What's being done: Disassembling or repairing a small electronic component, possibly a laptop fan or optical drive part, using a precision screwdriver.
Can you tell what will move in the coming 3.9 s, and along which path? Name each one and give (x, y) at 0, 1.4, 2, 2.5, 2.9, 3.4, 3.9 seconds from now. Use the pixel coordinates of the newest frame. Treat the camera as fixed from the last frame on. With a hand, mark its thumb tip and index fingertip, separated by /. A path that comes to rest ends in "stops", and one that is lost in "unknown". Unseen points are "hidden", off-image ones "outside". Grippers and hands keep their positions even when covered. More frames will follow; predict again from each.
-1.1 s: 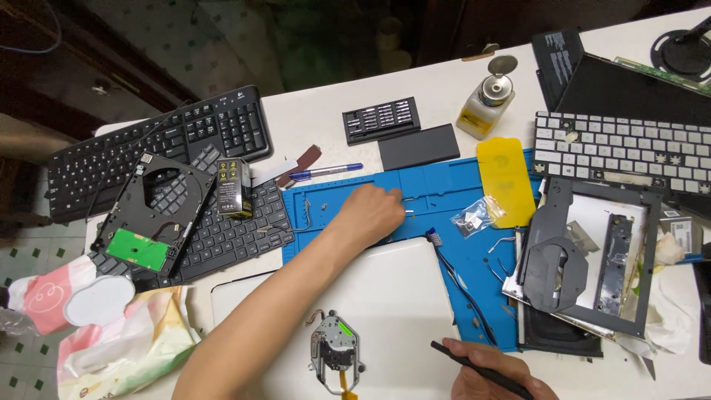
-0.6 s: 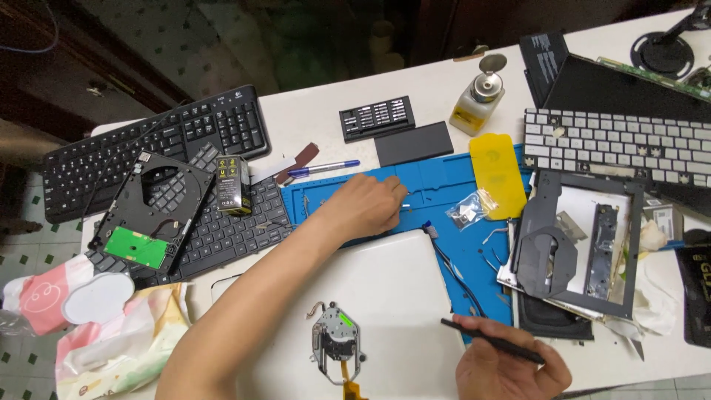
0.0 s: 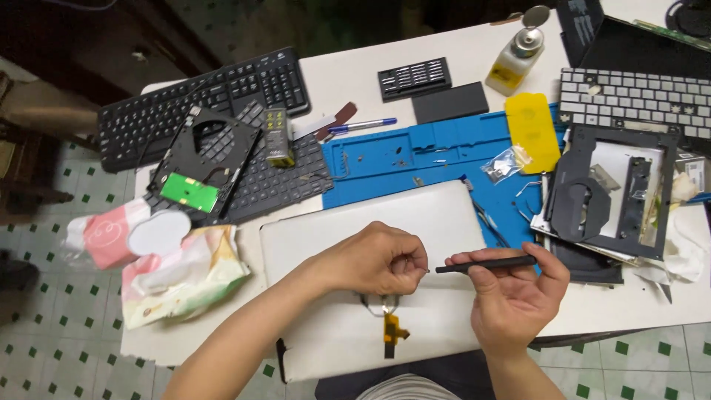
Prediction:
black precision screwdriver: (487, 264) (427, 310) (434, 313) (438, 317) (437, 318) (439, 276) (408, 272)
small metal screwdriver bit: (427, 271) (384, 334) (393, 337) (397, 344) (396, 342) (396, 286) (373, 268)
left hand: (413, 277)/(419, 277) (370, 339)/(380, 337) (377, 347)/(390, 344) (392, 345)/(377, 346) (389, 341)/(386, 344) (377, 293)/(347, 273) (399, 276)/(356, 263)
right hand: (475, 267)/(527, 246) (425, 313)/(451, 283) (428, 317)/(467, 282) (436, 325)/(468, 284) (432, 325)/(469, 289) (430, 279)/(469, 262) (403, 276)/(428, 268)

